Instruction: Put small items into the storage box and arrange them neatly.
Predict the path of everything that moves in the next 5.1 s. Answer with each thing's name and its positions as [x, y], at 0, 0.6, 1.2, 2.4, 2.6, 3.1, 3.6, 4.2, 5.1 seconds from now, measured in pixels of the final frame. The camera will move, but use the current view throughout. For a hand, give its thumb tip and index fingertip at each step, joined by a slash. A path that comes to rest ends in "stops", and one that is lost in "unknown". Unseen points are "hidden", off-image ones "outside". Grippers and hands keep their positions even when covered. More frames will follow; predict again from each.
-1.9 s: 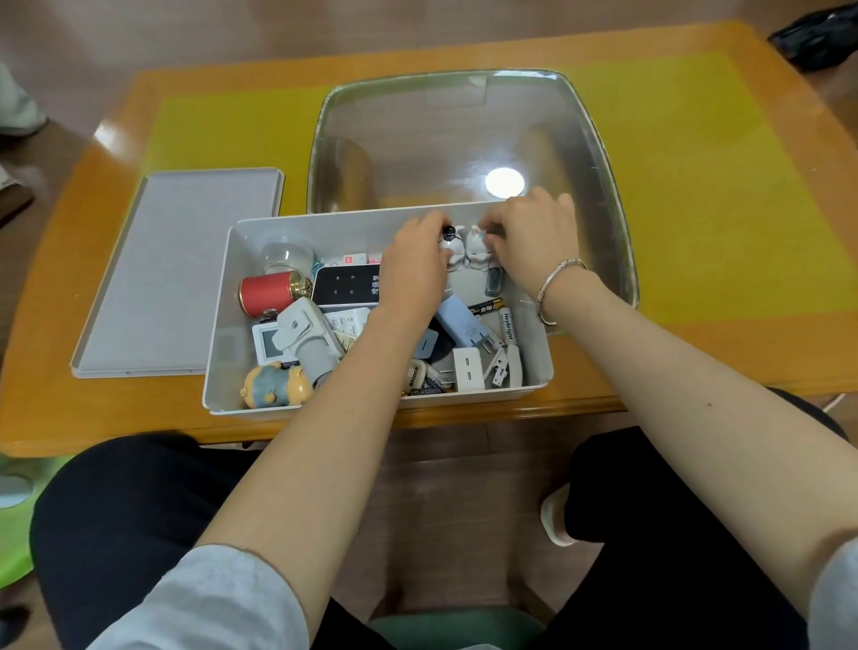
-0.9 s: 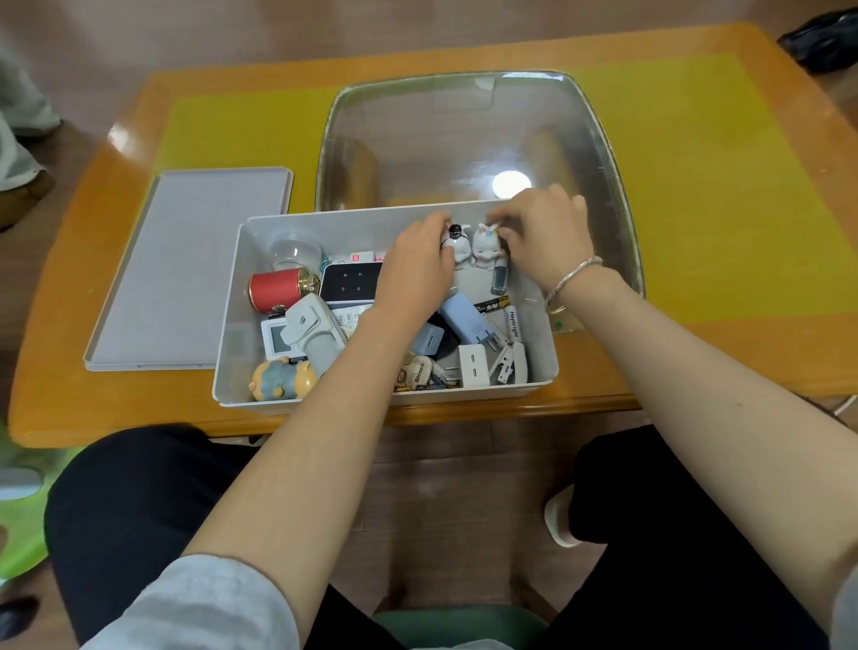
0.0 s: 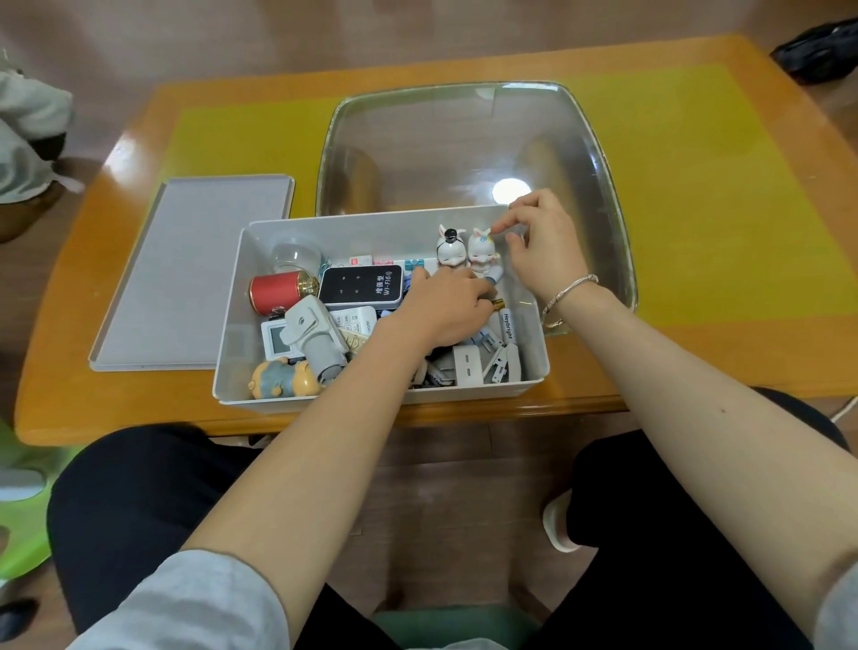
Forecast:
left hand: [482, 293]/[492, 293] [475, 293]/[475, 273] [449, 239]/[431, 225] [456, 235]/[454, 227] [445, 241]/[451, 224] [436, 246]/[450, 220] [438, 256]/[452, 223] [465, 269]/[466, 261] [507, 305]/[482, 271]
right hand: [517, 231]/[498, 232] [517, 233]/[499, 233] [489, 237]/[487, 223] [509, 234]/[488, 225] [499, 240]/[490, 228] [500, 237]/[488, 228] [504, 226]/[489, 223] [501, 229]/[493, 223] [487, 224]/[482, 225]

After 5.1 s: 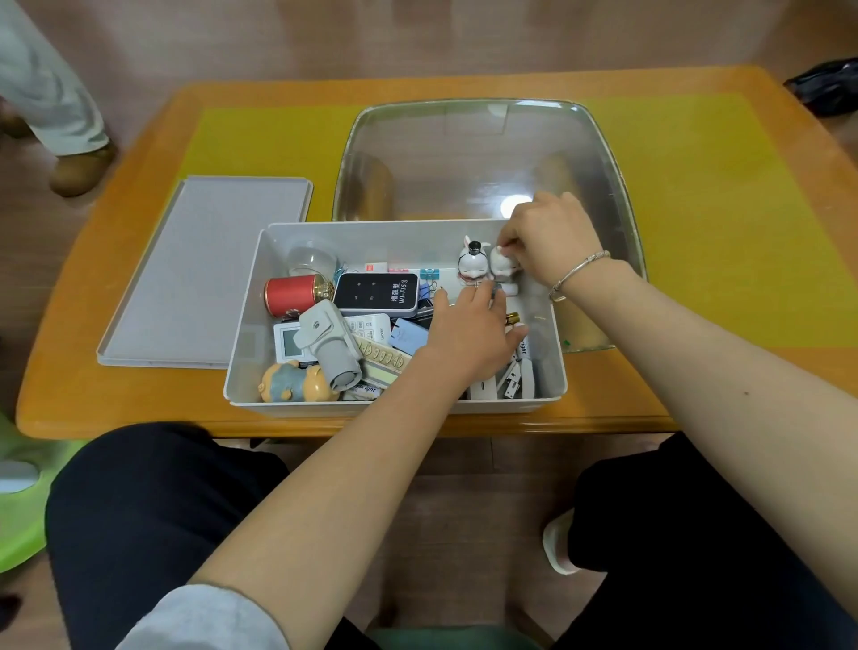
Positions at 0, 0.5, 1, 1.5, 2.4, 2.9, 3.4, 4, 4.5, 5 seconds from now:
left hand: [522, 319]/[498, 284] [527, 317]/[507, 284] [456, 269]/[466, 223] [466, 265]/[473, 220] [462, 256]/[470, 223] [509, 303]/[493, 291] [518, 314]/[493, 285] [372, 294]/[367, 263] [268, 328]/[263, 273] [275, 337]/[246, 266]
right hand: [506, 237]/[500, 238] [516, 232]/[505, 233] [511, 235]/[518, 236] [521, 231]/[507, 234] [515, 242]/[513, 232] [520, 239]/[525, 215] [521, 238]/[524, 216] [467, 257]/[460, 242] [398, 310]/[390, 298] [405, 354]/[419, 330]

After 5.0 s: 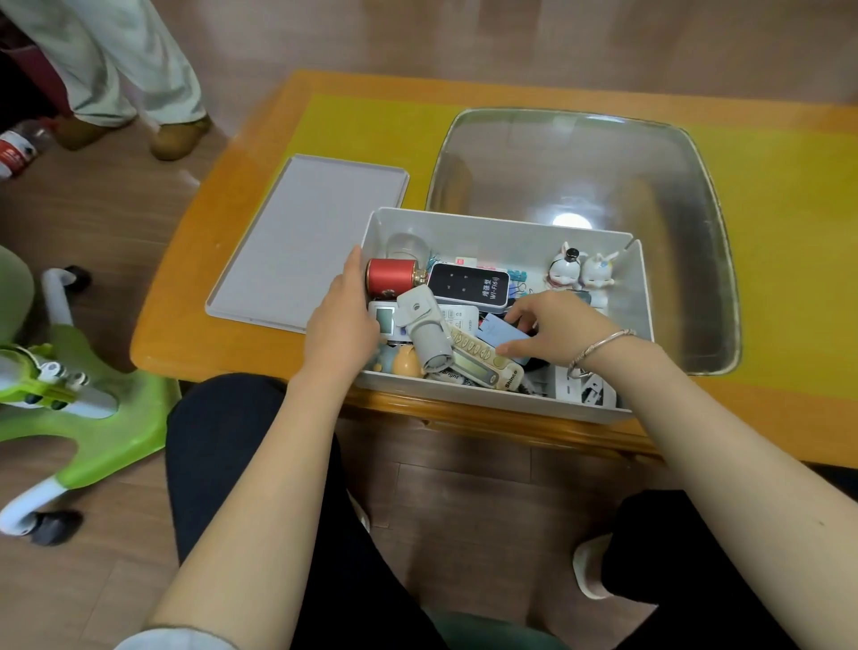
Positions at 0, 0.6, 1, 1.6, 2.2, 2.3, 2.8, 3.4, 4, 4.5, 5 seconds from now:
black pocket Wi-Fi device with white rim: [468, 285] [468, 285] [468, 285] [468, 285] [467, 282] [477, 281] [524, 316] hidden hidden [530, 330] [530, 330]
light blue charger block: [505, 336] [525, 327] [571, 321] [532, 383] stops
gray plastic holder with cylinder: [425, 327] [425, 327] [425, 327] [425, 327] [425, 327] [425, 327] [425, 327] [421, 323] [428, 301] [465, 277] [465, 277]
orange and blue animal figurine: [399, 360] [399, 360] [399, 360] [399, 360] [399, 360] [399, 360] [399, 360] [399, 360] [399, 360] [384, 354] [385, 345]
left hand: [369, 313]/[357, 244] [365, 309]/[352, 244] [363, 310]/[356, 245] [359, 291]/[354, 253] [358, 294]/[355, 253] [357, 295]/[355, 253] [358, 289]/[354, 252] [356, 290]/[355, 250] [358, 303]/[357, 255] [356, 295]/[357, 259] [359, 295]/[361, 260]
right hand: [493, 348]/[505, 328] [515, 345]/[527, 318] [556, 331]/[584, 319] [505, 333]/[515, 343] [477, 310]/[479, 265] [485, 307]/[490, 259] [528, 343]/[528, 298] [418, 341]/[436, 298] [434, 326]/[403, 300] [393, 361]/[406, 339] [402, 356]/[398, 336]

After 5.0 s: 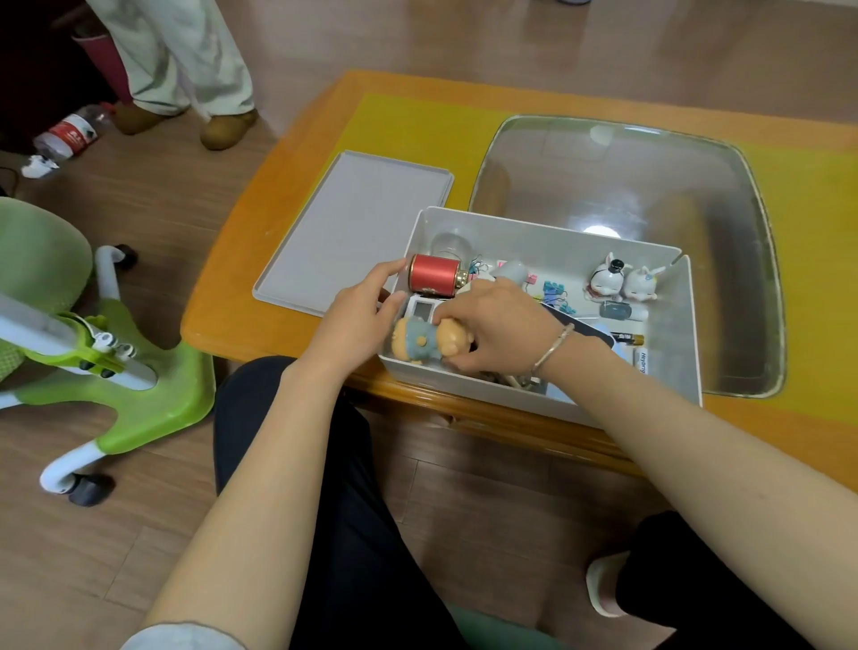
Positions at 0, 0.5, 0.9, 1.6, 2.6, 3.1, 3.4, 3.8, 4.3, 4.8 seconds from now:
black pocket Wi-Fi device with white rim: [576, 330] [576, 330] [576, 330] [576, 330] [566, 348] stops
gray plastic holder with cylinder: [509, 275] [516, 275] [530, 279] [445, 338] stops
orange and blue animal figurine: [429, 339] [611, 256] [619, 262] [626, 258] [615, 265] [543, 274] [542, 284] [559, 283] stops
small pink and green packet: [531, 277] [531, 277] [531, 277] [531, 277] [492, 277] stops
left hand: [404, 289]/[408, 256] [508, 275]/[515, 249] [523, 290]/[526, 257] [538, 303]/[525, 298] [588, 347]/[546, 311] [579, 345]/[538, 307] [575, 344]/[537, 306] [601, 336]/[578, 289] [610, 342]/[563, 285] [607, 339]/[562, 287]
right hand: [443, 351]/[439, 332] [606, 289]/[622, 251] [614, 290]/[632, 262] [621, 285]/[640, 258] [612, 287]/[631, 262] [559, 286]/[558, 259] [565, 293]/[557, 269] [636, 259]/[637, 248] [624, 266]/[626, 250] [610, 269]/[617, 258]

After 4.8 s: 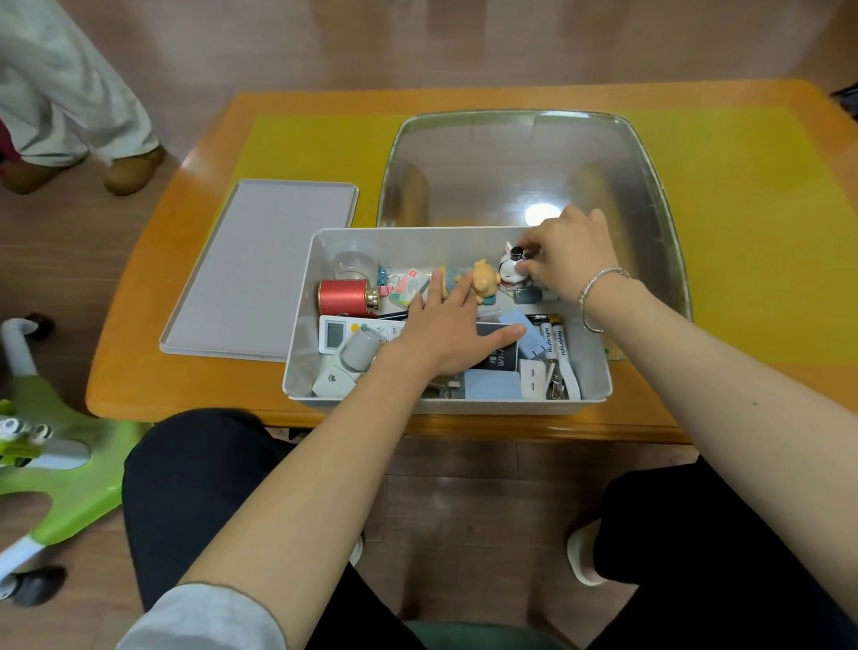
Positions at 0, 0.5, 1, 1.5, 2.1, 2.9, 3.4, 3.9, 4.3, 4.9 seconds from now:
black pocket Wi-Fi device with white rim: [492, 348] [492, 348] [492, 348] [492, 348] [492, 348] [457, 346] [463, 351] [414, 276] [393, 274] [395, 284]
left hand: [518, 329]/[476, 283] [517, 328]/[476, 281] [513, 327]/[476, 281] [512, 331]/[476, 284] [468, 319]/[459, 286] [316, 336]/[307, 278] [324, 342]/[295, 275] [318, 341]/[293, 275] stops
right hand: [515, 257]/[520, 246] [552, 257]/[549, 248] [558, 250]/[552, 240] [549, 296]/[512, 290] [540, 291]/[511, 286] [429, 331]/[425, 316] [439, 351]/[460, 334] [421, 246]/[430, 225] [407, 242]/[409, 229] [418, 263]/[412, 235]

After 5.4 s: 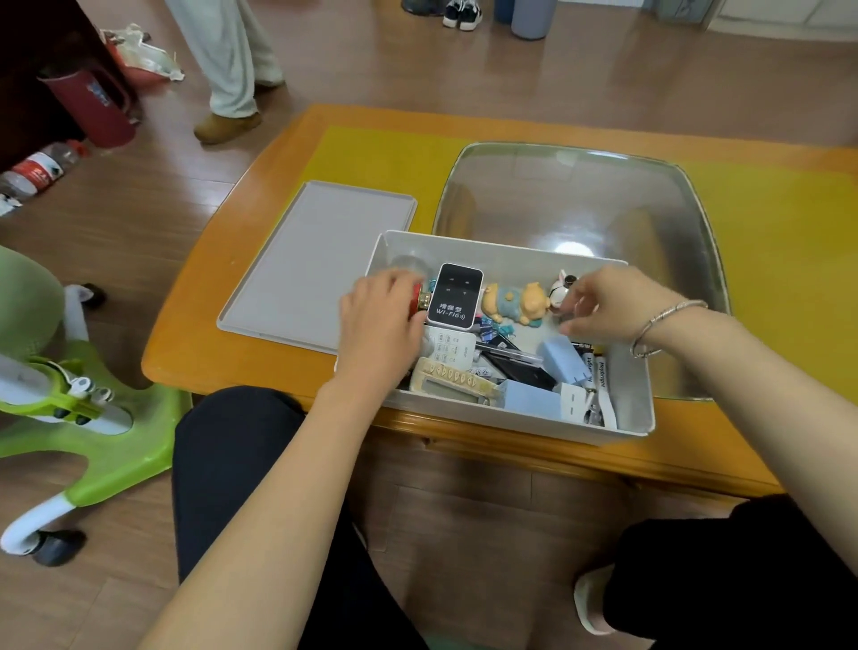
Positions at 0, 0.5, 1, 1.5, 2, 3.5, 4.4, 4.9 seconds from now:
black pocket Wi-Fi device with white rim: [456, 295] [456, 295] [456, 295] [456, 295] [456, 295] [456, 295] [476, 274] [430, 209]
light blue charger block: [563, 359] [554, 350] [578, 301] [492, 327] [532, 307] [548, 314] [546, 325] [452, 325]
slim black rectangular device: [520, 370] [520, 370] [520, 370] [520, 370] [520, 370] [417, 301] [400, 319] [400, 319]
thin black pen: [500, 348] [524, 355] [486, 296] [391, 286] [383, 314] [383, 314] [383, 314] hidden
left hand: [422, 310]/[417, 270] [513, 355]/[510, 341] [492, 295]/[496, 281] [395, 293]/[385, 270] [479, 333]/[483, 308] [397, 284]/[388, 276] [487, 279]/[451, 269] [437, 214]/[417, 184]
right hand: [557, 325]/[565, 315] [543, 352]/[575, 355] [578, 303]/[588, 280] [490, 324]/[484, 304] [536, 306]/[531, 288] [557, 316]/[555, 291] [555, 330]/[553, 301] [457, 324]/[450, 294]

